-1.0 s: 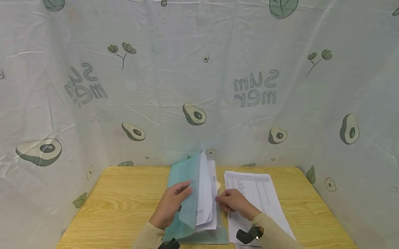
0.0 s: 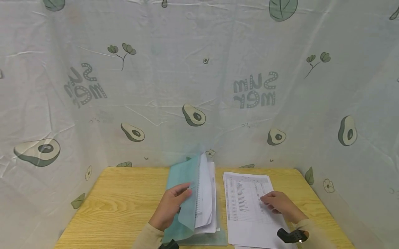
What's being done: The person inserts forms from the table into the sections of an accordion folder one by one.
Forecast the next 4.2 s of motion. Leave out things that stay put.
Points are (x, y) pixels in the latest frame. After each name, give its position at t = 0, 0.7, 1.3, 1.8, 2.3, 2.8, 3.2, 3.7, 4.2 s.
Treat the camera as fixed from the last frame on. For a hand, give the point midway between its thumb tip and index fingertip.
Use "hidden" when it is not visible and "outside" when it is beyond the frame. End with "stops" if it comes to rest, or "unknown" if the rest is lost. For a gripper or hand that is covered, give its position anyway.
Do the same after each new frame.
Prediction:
white form with printed table: (252, 207) (252, 207) (252, 206) (253, 206) (254, 207) (255, 204) (255, 197) (254, 193) (260, 188)
right hand: (266, 200) (280, 208) (281, 208) (280, 209) (282, 207) (282, 198) (282, 191) (285, 188) (291, 186)

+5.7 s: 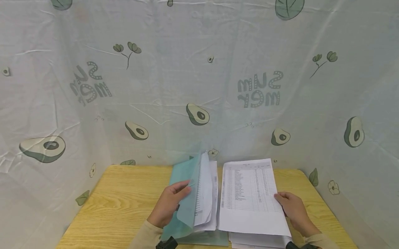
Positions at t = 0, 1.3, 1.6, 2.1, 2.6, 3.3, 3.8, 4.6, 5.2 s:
white form with printed table: (250, 196) (251, 193) (248, 195) (248, 194) (249, 197) (246, 194) (249, 194) (251, 196) (248, 188)
right hand: (279, 194) (279, 193) (277, 196) (277, 193) (277, 193) (274, 191) (278, 192) (280, 192) (277, 182)

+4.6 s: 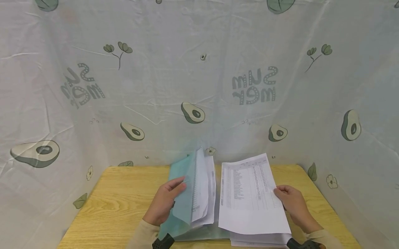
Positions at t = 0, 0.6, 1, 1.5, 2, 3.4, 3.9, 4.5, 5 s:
white form with printed table: (249, 194) (245, 185) (246, 180) (244, 190) (248, 193) (249, 192) (238, 191) (228, 186) (230, 188)
right hand: (278, 189) (274, 179) (275, 176) (274, 184) (276, 185) (276, 183) (262, 181) (249, 179) (250, 181)

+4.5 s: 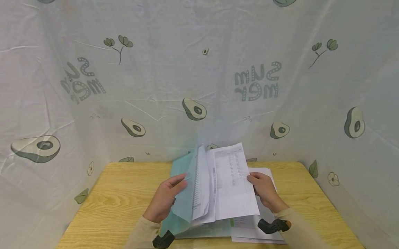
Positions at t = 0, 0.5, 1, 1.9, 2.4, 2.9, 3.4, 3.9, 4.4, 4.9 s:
white form with printed table: (229, 183) (231, 185) (225, 187) (216, 189) hidden hidden hidden hidden hidden hidden
form with colorful striped table: (256, 219) (256, 219) (256, 219) (256, 219) (256, 219) (256, 219) (254, 201) (256, 201) (259, 201) (263, 200)
right hand: (251, 176) (251, 178) (235, 181) (224, 185) (263, 191) (286, 202) (282, 206) (283, 205) (286, 204) (288, 196)

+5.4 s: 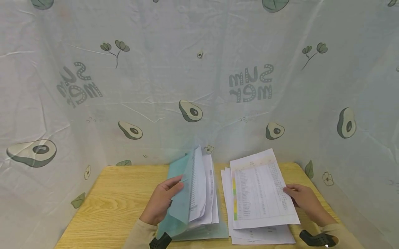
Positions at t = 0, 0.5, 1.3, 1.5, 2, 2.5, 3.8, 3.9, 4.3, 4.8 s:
form with colorful striped table: (259, 190) (260, 183) (248, 183) (245, 181) (239, 183) (237, 185) (237, 187) (236, 187) (232, 186) (225, 189)
right hand: (287, 188) (289, 185) (277, 184) (274, 182) (264, 183) (262, 184) (262, 183) (261, 182) (254, 180) (236, 184)

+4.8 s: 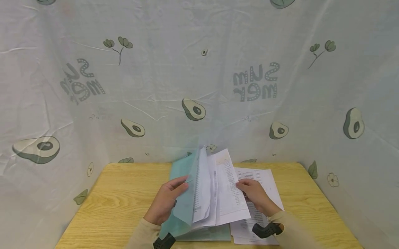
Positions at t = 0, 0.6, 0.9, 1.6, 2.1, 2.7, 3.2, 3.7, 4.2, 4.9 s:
form with colorful striped table: (228, 189) (219, 190) (216, 191) hidden hidden hidden hidden hidden hidden hidden
white form with gray columns: (258, 206) (258, 206) (258, 206) (258, 206) (258, 206) (248, 199) (250, 198) (255, 205) (264, 198) (266, 194)
right hand: (239, 184) (223, 188) (222, 190) (261, 190) (281, 201) (281, 203) (283, 203) (284, 202) (291, 189) (295, 185)

